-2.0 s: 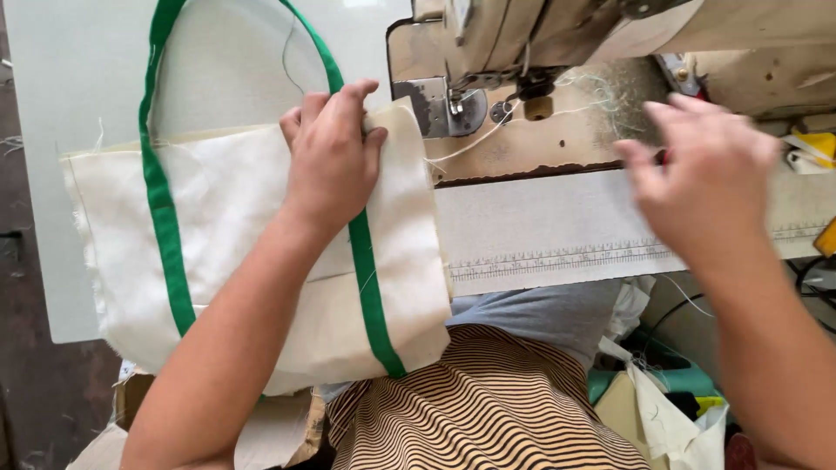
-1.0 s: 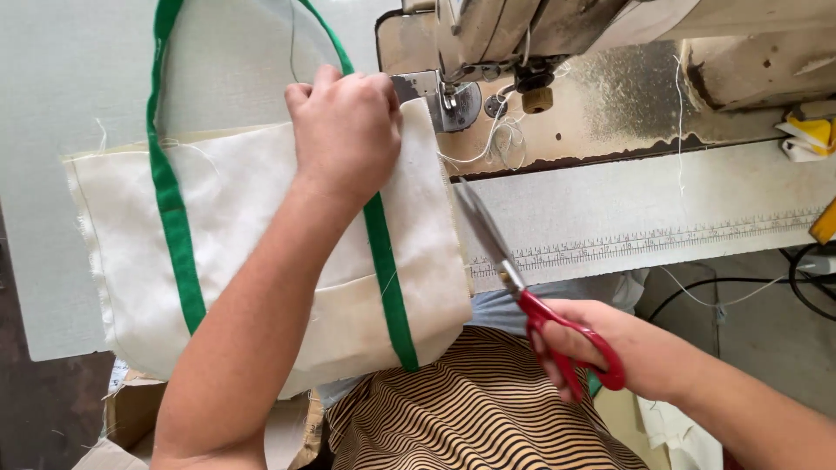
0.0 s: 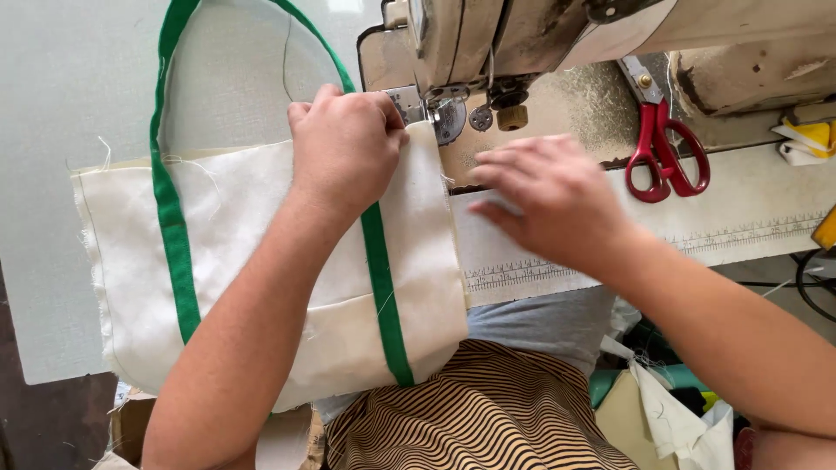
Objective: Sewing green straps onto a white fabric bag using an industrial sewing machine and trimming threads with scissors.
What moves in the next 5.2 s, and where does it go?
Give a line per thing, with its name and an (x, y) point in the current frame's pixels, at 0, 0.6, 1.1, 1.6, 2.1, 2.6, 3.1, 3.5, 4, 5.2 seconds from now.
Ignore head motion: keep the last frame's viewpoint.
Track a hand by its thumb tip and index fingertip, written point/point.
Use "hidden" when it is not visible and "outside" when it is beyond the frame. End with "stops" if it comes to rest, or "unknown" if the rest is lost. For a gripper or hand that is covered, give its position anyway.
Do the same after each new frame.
white fabric bag with green straps: (272, 265) (279, 250) (280, 258) (281, 255) (286, 266) (282, 268) (281, 268) (280, 271) (280, 270) (289, 271)
left hand: (397, 126)/(399, 136) (407, 119)/(409, 132) (402, 120)/(412, 128) (395, 122)/(413, 132) (415, 154)/(414, 125) (446, 196)/(442, 149) (447, 196)/(442, 147) (445, 195)/(443, 145) (447, 188)/(439, 132) (115, 295)/(44, 250)
right hand: (470, 205)/(474, 172) (439, 209)/(443, 157) (439, 210)/(442, 157) (441, 208)/(442, 155) (440, 211)/(444, 158) (598, 120)/(595, 97) (511, 351)/(498, 319) (509, 397)/(518, 345) (501, 359)/(538, 342) (449, 340)/(433, 323)

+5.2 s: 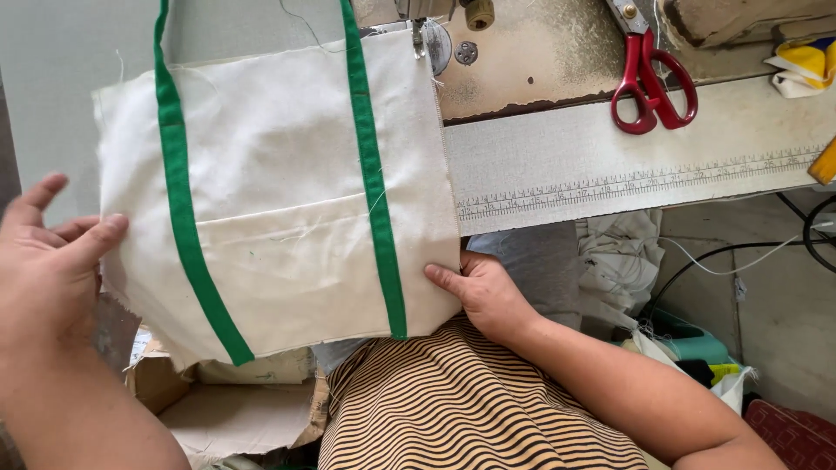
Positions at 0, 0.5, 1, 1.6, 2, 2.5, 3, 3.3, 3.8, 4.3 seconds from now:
white fabric bag with green straps: (277, 202) (273, 187) (269, 173) (261, 133) (261, 103) (271, 106) (266, 110) (267, 105) (268, 65) (260, 24)
left hand: (116, 219)/(53, 175) (418, 176)/(404, 122) (438, 201)/(415, 130) (427, 151)/(405, 83) (420, 122)/(401, 44) (419, 196)/(423, 180) (411, 192)/(419, 175) (427, 210)/(417, 149) (426, 196)/(412, 121) (419, 154)/(403, 80)
right hand: (430, 270)/(417, 261) (425, 271)/(414, 267) (440, 241)/(442, 200) (431, 200)/(433, 155) (424, 170)/(427, 121) (476, 170)/(470, 151) (474, 234)/(445, 225) (465, 243)/(442, 226) (459, 206)/(439, 191) (449, 159)/(432, 147)

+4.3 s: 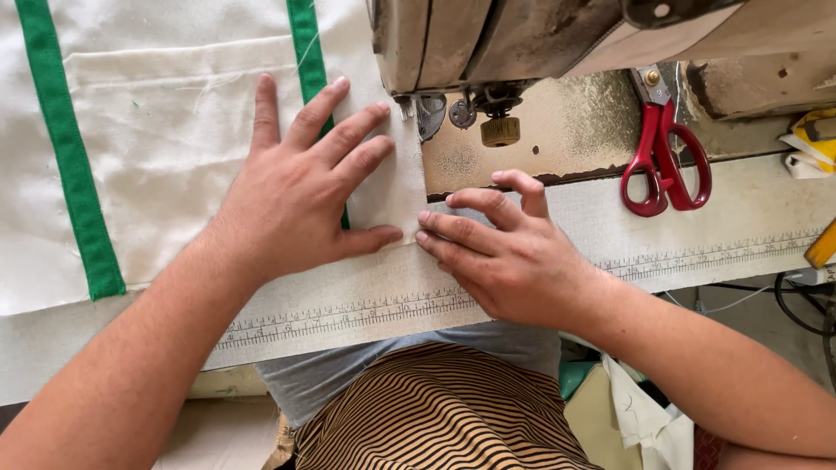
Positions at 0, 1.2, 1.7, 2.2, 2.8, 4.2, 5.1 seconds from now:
white fabric bag with green straps: (189, 85) (120, 45) (121, 44) (117, 126) (255, 268) (218, 262) (236, 251)
left hand: (402, 237)/(383, 144) (386, 108)/(375, 12) (381, 107)/(374, 6) (127, 205)/(37, 143) (212, 294)/(127, 232) (435, 274)/(418, 203) outside
right hand: (440, 257)/(418, 238) (544, 189)/(516, 115) unknown

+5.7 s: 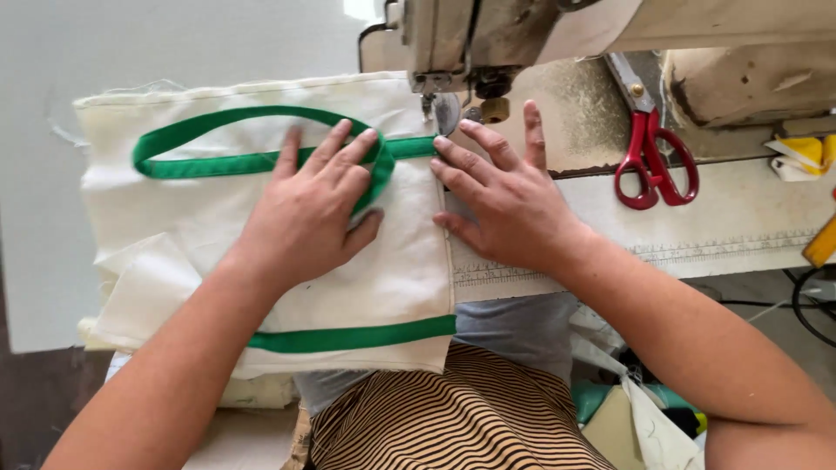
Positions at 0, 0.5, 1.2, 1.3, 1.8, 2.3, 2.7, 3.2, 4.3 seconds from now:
white fabric bag with green straps: (268, 225) (262, 203) (273, 200) (277, 207) (269, 222) (268, 186) (273, 166) (272, 131) (262, 129)
left hand: (383, 218)/(366, 178) (400, 212)/(395, 132) (405, 315)/(400, 232) (405, 352)/(405, 278) (413, 348)/(399, 269) (430, 270)/(430, 200) (428, 244)/(428, 174) (422, 201)/(422, 134) (299, 77)/(254, 53)
right hand: (429, 217)/(432, 164) (427, 202)/(428, 148) (497, 254)/(492, 218) (505, 320)/(497, 299) (444, 356)/(436, 350) (438, 350)/(430, 342) (442, 322)/(429, 313) (432, 277)/(424, 269) (434, 277)/(417, 232)

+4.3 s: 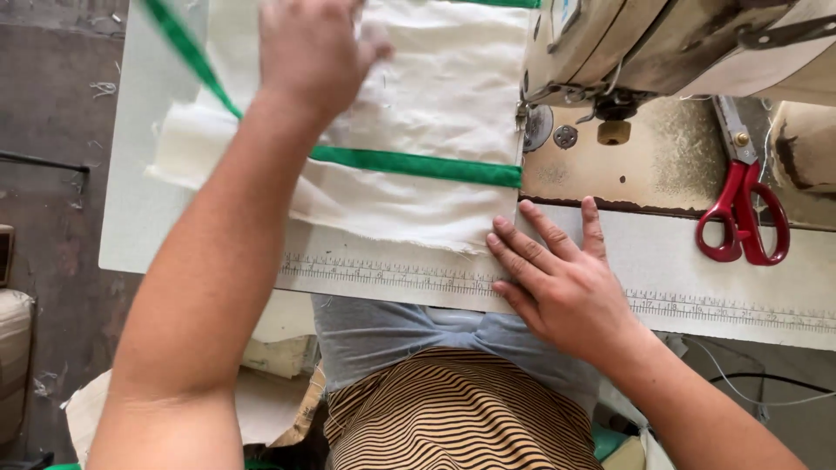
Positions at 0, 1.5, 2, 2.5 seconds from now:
white fabric bag with green straps: (359, 111) (374, 89) (361, 111) (363, 98)
left hand: (398, 68)/(362, 38) outside (493, 221)/(490, 195) (499, 234)/(498, 187)
right hand: (493, 284)/(487, 237) (494, 284)/(486, 239) (525, 268)/(522, 237) (507, 278)/(506, 247)

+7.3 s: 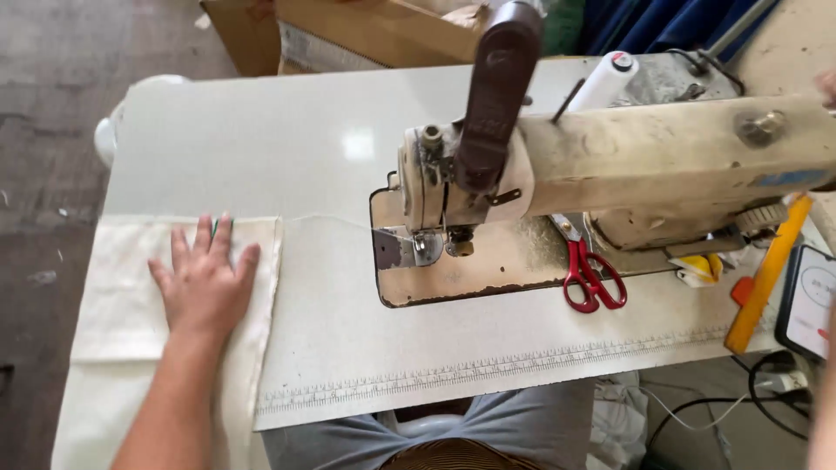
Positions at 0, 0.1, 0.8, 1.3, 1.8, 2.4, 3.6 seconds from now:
white fabric bag with green straps: (170, 346) (171, 354) (271, 328) (277, 345) (222, 417) (171, 398) (216, 331)
red-handled scissors: (577, 249) (577, 249) (601, 341) (638, 420) (517, 424) (408, 340) (569, 290)
left hand: (254, 246)/(226, 218) (270, 254)/(230, 225) (312, 247)/(262, 222) (320, 279)/(271, 261) (339, 355)/(284, 288) (274, 299)/(221, 259) (283, 205)/(267, 174)
right hand: (779, 251)/(774, 246) (754, 262)/(748, 257) (598, 366)/(604, 385) outside (541, 469)/outside (428, 389)/(457, 382) (436, 342)/(434, 272)

